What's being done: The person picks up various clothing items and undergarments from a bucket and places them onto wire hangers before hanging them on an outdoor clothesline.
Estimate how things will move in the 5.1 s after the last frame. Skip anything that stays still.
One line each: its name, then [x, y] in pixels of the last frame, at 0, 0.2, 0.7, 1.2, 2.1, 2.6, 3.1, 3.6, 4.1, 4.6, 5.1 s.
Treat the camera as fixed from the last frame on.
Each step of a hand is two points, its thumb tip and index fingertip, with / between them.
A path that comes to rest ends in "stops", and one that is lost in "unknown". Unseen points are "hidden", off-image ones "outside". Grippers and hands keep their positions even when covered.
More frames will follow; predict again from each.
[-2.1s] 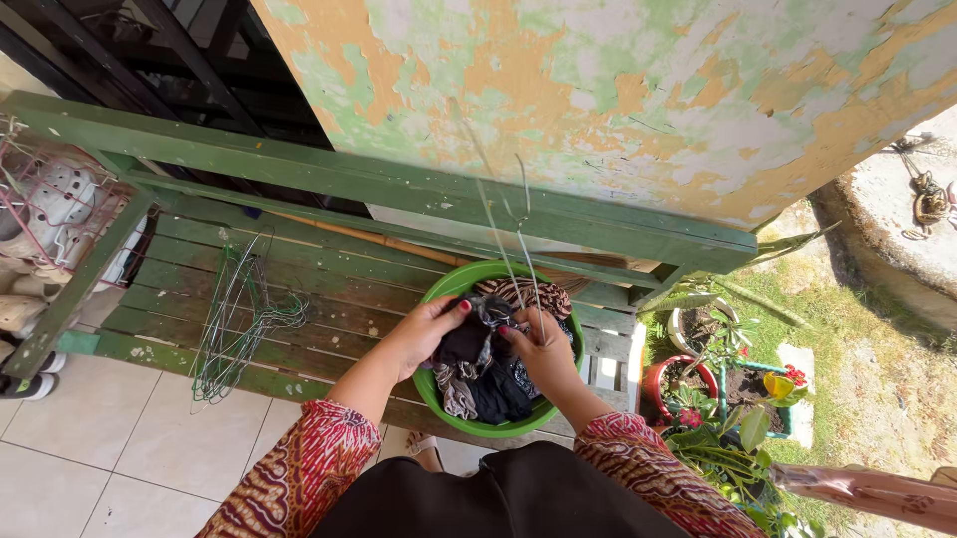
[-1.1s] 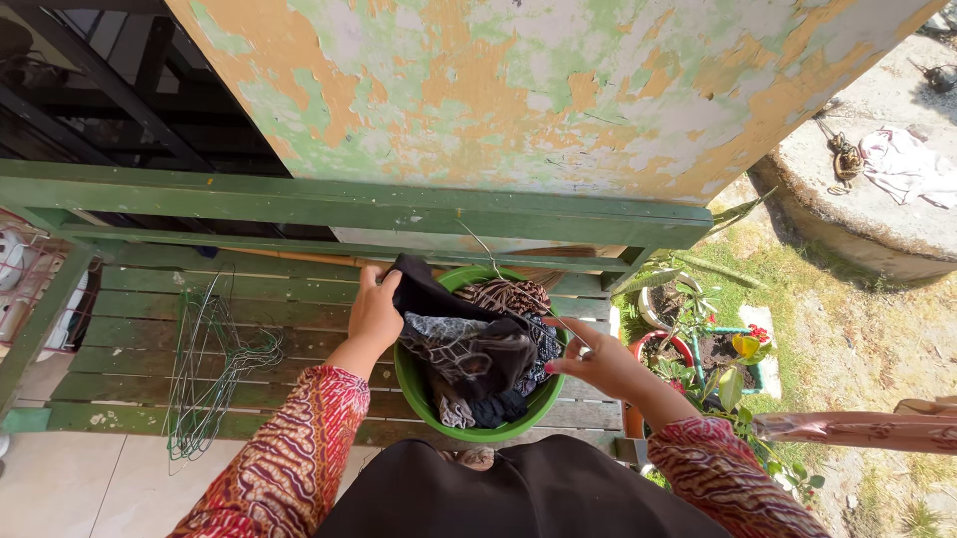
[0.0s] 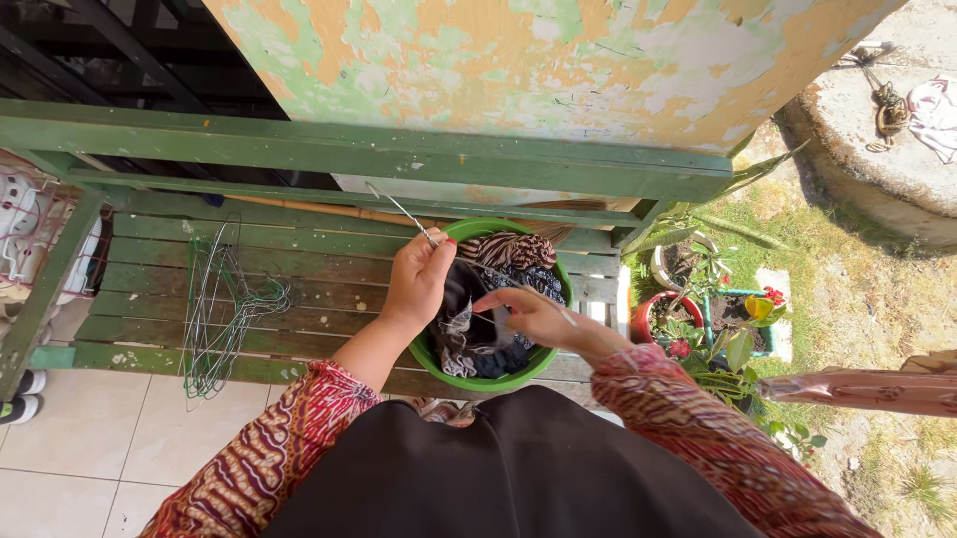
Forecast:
black embroidered shirt: [465, 303] [463, 296] [469, 303] [491, 301] [507, 298] [501, 286] [473, 299] [481, 289] [454, 294] [437, 303] [427, 319]
wire hanger: [461, 272] [456, 263] [436, 269] [459, 267] [553, 245] [583, 198] [505, 252] [517, 236] [470, 242] [430, 242] [431, 255]
left hand: [454, 240]/[451, 257] [426, 218]/[422, 234] [416, 239]/[410, 244] [446, 249]/[437, 251] [400, 276]/[385, 266] [365, 236]/[338, 239] [439, 309]/[443, 308] [443, 278]/[440, 272] [417, 293]/[422, 294] [402, 306]/[398, 303] [398, 375]/[396, 374]
right hand: [507, 328]/[475, 308] [531, 344]/[509, 303] [564, 335]/[565, 321] [599, 324]/[599, 304] [603, 240]/[590, 236] [649, 191]/[636, 192] [571, 246]/[564, 244] [572, 231]/[565, 232] [524, 237]/[516, 241] [462, 242]/[447, 243] [505, 245]/[509, 250]

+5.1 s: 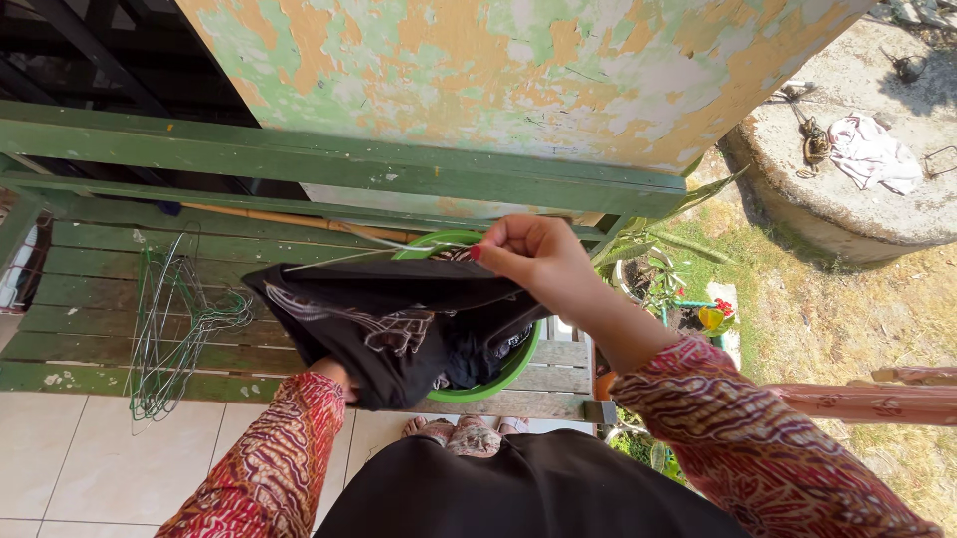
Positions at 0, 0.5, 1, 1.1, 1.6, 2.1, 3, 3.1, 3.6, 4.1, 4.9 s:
black embroidered shirt: [401, 329] [447, 323] [471, 304] [464, 300] [469, 309] [456, 319] [455, 315] [453, 316] [440, 320] [431, 319] [424, 314]
wire hanger: [411, 262] [495, 277] [482, 269] [481, 273] [496, 283] [487, 298] [471, 287] [474, 287] [452, 288] [451, 283] [444, 279]
left hand: [368, 389]/[365, 388] [382, 381]/[381, 379] [468, 324]/[468, 286] [477, 344]/[473, 297] [408, 287]/[424, 281] [401, 299]/[430, 293] [430, 304]/[430, 304] [409, 289]/[410, 295] [435, 294]/[433, 293] [387, 294]/[405, 294] [354, 293]/[418, 299]
right hand: [483, 253]/[486, 258] [537, 276]/[541, 285] [490, 287]/[480, 302] [481, 286]/[478, 303] [488, 299]/[487, 299] [499, 314]/[488, 321] [480, 285]/[465, 298] [476, 287]/[468, 301] [438, 317]/[449, 325] [462, 300]/[457, 307] [454, 297]/[458, 317]

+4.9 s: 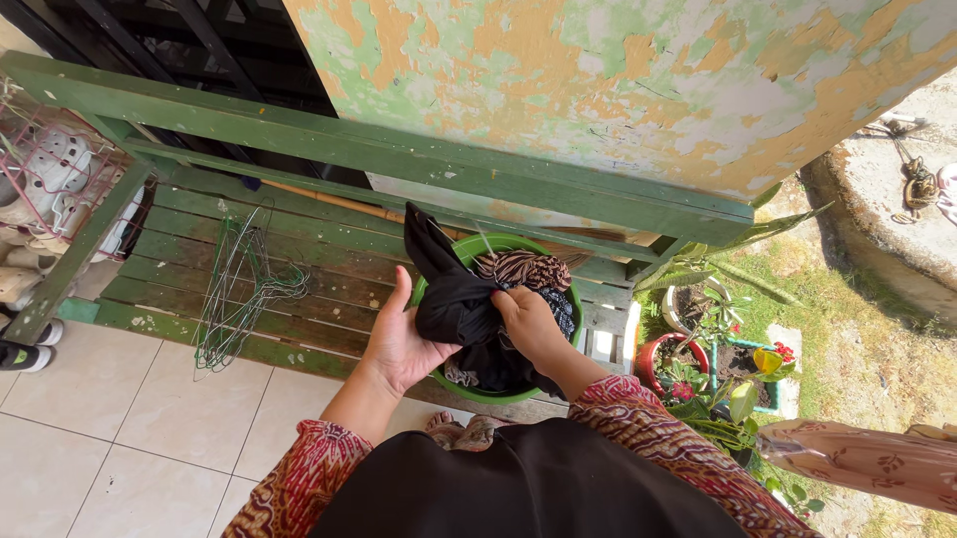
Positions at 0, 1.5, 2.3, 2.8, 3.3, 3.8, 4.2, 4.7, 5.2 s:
black embroidered shirt: [467, 309] [503, 332] [481, 323] [490, 326] [488, 318] [505, 328] [521, 323] [524, 329] [526, 321]
wire hanger: [490, 278] [503, 279] [429, 279] [417, 287] [423, 267] [440, 267] [442, 254] [431, 248] [436, 268]
left hand: [403, 278]/[463, 294] [474, 272]/[436, 213] [433, 257]/[400, 277] [418, 258]/[400, 284] [429, 232]/[405, 263] [450, 232]/[423, 261] [449, 218]/[428, 253] [435, 205]/[416, 241] [435, 234]/[417, 272]
right hand: [498, 297]/[499, 317] [531, 283]/[525, 264] [566, 331]/[555, 338] [569, 362]/[570, 367] [540, 375]/[540, 380] [558, 378]/[559, 383] [575, 373]/[575, 377] [574, 362]/[574, 364] [567, 356]/[566, 357]

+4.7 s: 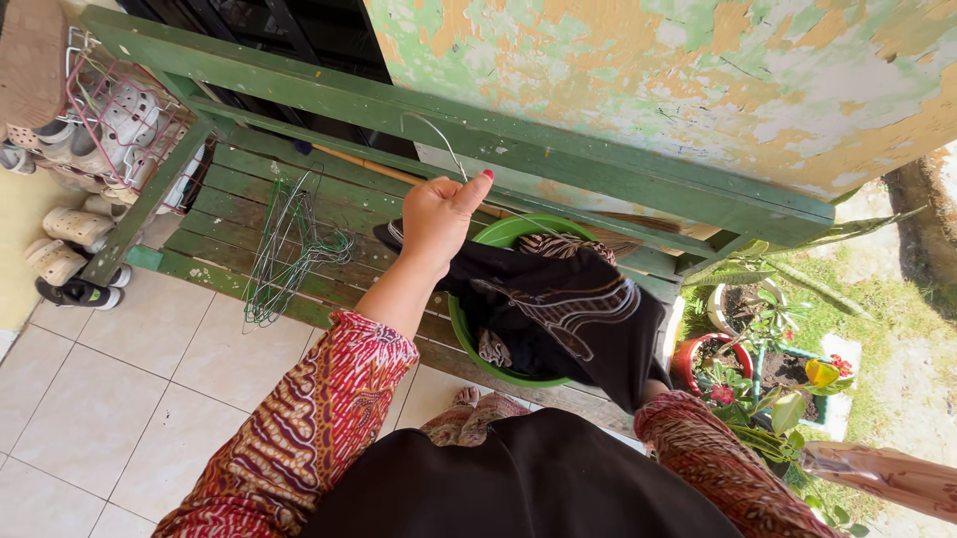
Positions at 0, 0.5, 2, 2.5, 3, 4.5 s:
black embroidered shirt: [565, 314] [568, 306] [536, 281] [531, 281] [535, 281] [519, 287]
wire hanger: [478, 224] [481, 244] [511, 254] stops
left hand: [487, 179]/[463, 216] [484, 210]/[462, 248] [518, 251]/[523, 260] [518, 253]/[522, 260] [505, 250]/[514, 249] [498, 248]/[517, 260]
right hand: [613, 352]/[612, 354] [606, 345]/[604, 346] [581, 291]/[580, 292] [548, 273]/[543, 273] [576, 262]/[565, 266] [556, 262]/[558, 252]

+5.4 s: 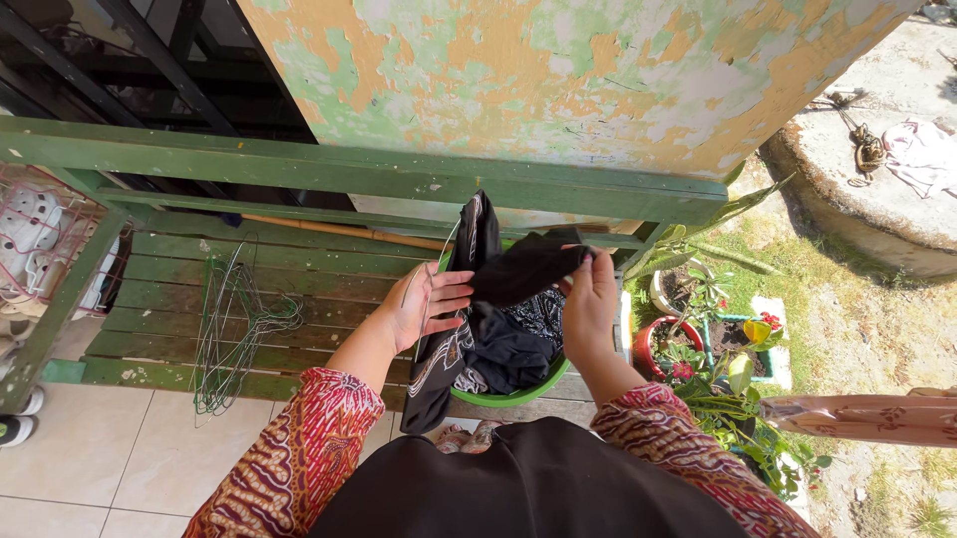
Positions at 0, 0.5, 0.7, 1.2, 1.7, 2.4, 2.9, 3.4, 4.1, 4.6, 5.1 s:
black embroidered shirt: [476, 299] [482, 301] [488, 301] [472, 310] [483, 312] [479, 324] [545, 351] [737, 366] outside [925, 385] [932, 387]
wire hanger: [440, 284] [461, 286] [470, 282] [449, 303] [467, 281] [459, 278] [575, 296] [915, 353] outside outside outside
left hand: [433, 262]/[464, 281] [505, 316]/[490, 295] [511, 307]/[501, 299] [456, 267]/[464, 268] [472, 275]/[478, 273] [455, 273]/[455, 297] [551, 290]/[532, 251] [820, 272]/[791, 256] outside/[952, 258] outside/[931, 257] outside
right hand: [578, 254]/[563, 247] [503, 267]/[543, 272] [500, 253]/[506, 291] [537, 302]/[534, 294] [499, 300]/[505, 294] [561, 318]/[589, 254] [636, 367]/[636, 362] [936, 443]/[923, 431] outside outside outside

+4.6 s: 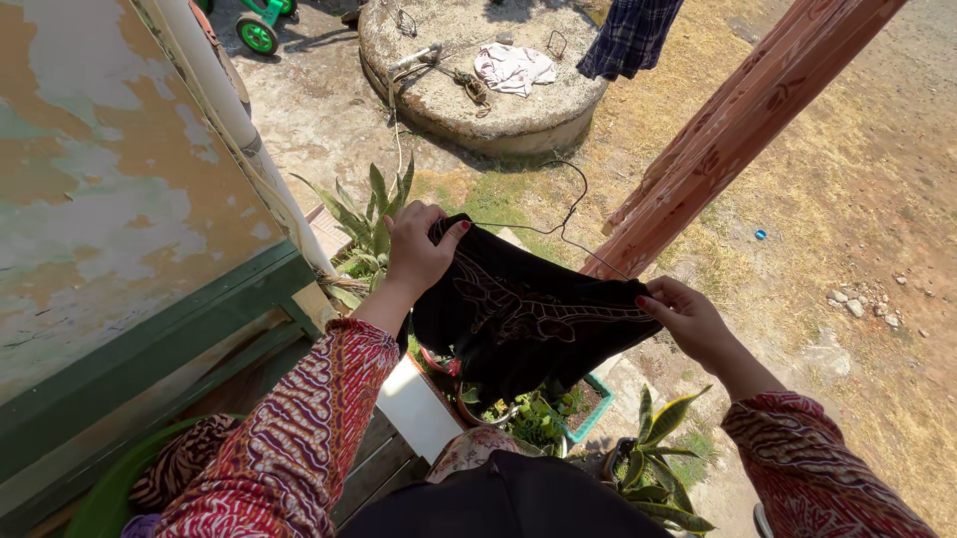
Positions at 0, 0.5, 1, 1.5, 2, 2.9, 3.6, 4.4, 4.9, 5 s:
black embroidered shirt: [520, 321] [518, 321] [530, 158] outside outside outside outside outside stops
wire hanger: [553, 251] [554, 218] outside outside outside outside outside outside stops
left hand: [466, 225]/[445, 227] [467, 194]/[443, 199] outside outside outside outside outside outside outside outside
right hand: [642, 301]/[638, 299] [650, 280]/[642, 281] outside outside outside outside outside outside outside outside

